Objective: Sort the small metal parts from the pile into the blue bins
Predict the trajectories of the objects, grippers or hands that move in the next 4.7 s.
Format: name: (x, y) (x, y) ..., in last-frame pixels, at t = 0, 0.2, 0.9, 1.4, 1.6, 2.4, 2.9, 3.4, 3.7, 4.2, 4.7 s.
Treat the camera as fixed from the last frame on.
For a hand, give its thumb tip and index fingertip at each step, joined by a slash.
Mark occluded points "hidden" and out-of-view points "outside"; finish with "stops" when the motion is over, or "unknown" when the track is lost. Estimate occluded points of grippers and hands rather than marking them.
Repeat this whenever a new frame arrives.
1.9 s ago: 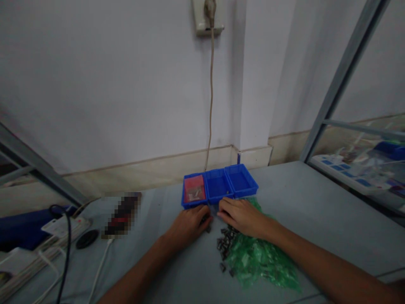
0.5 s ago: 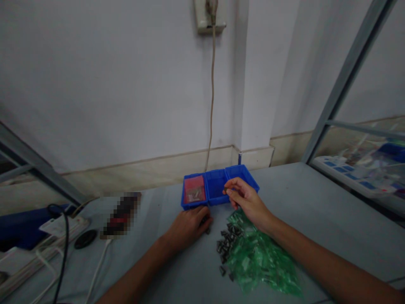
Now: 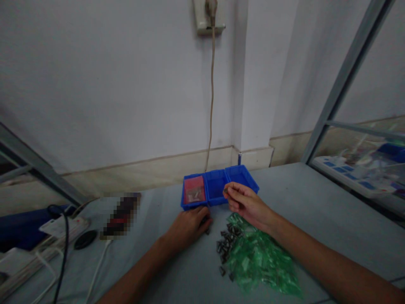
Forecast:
small metal part: (227, 193) (231, 192) (233, 190) (226, 192) (228, 192) (237, 192) stops
right hand: (228, 190)/(225, 191) (230, 187)/(232, 198) (232, 184)/(232, 193) (227, 193)/(228, 189) (229, 189)/(229, 191) (231, 185)/(244, 199) stops

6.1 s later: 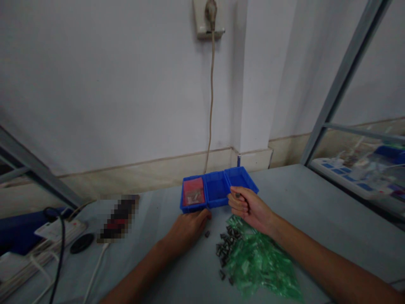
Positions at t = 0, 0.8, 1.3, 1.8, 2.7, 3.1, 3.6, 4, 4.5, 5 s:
small metal part: (237, 195) (230, 194) (225, 193) (225, 194) (233, 197) stops
right hand: (231, 188)/(243, 201) (231, 187)/(231, 192) (224, 200)/(228, 194) (226, 195)/(226, 192) (230, 189)/(228, 193) stops

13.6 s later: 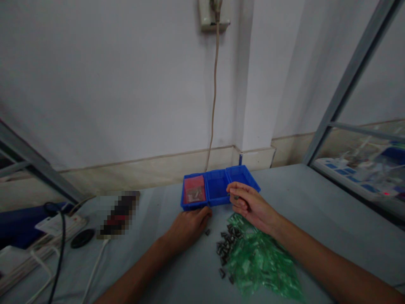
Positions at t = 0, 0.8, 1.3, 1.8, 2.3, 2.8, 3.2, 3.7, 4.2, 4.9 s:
small metal part: (236, 198) (230, 192) (226, 193) (230, 192) (239, 190) (233, 192) (225, 192) (225, 192) (233, 192) (229, 190)
right hand: (230, 191)/(228, 191) (231, 190)/(228, 188) (226, 195)/(224, 192) (231, 187)/(228, 194) (234, 181)/(243, 199) (233, 185)/(232, 192) (225, 195)/(228, 193) (226, 193)/(226, 191) (232, 186)/(234, 199) (231, 187)/(230, 193)

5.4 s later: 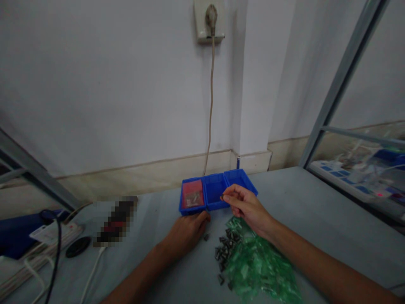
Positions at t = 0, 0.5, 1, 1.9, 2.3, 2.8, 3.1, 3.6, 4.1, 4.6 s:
small metal part: (222, 198) (221, 200) (227, 197) (239, 195) (237, 195) (226, 194) (226, 196) (230, 195) (231, 193) (227, 194)
right hand: (224, 197)/(225, 197) (224, 202)/(226, 197) (230, 192)/(228, 195) (236, 184)/(243, 203) (233, 186)/(236, 200) (229, 193)/(228, 192) (225, 200)/(227, 192) (230, 190)/(228, 191) (231, 190)/(229, 190) (227, 198)/(226, 190)

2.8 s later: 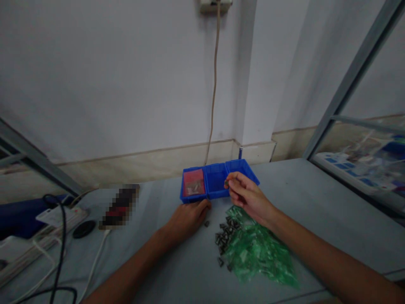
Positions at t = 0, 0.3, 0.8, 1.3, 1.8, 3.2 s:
small metal part: (227, 183) (226, 185) (231, 185) (231, 182) (227, 183) (233, 188)

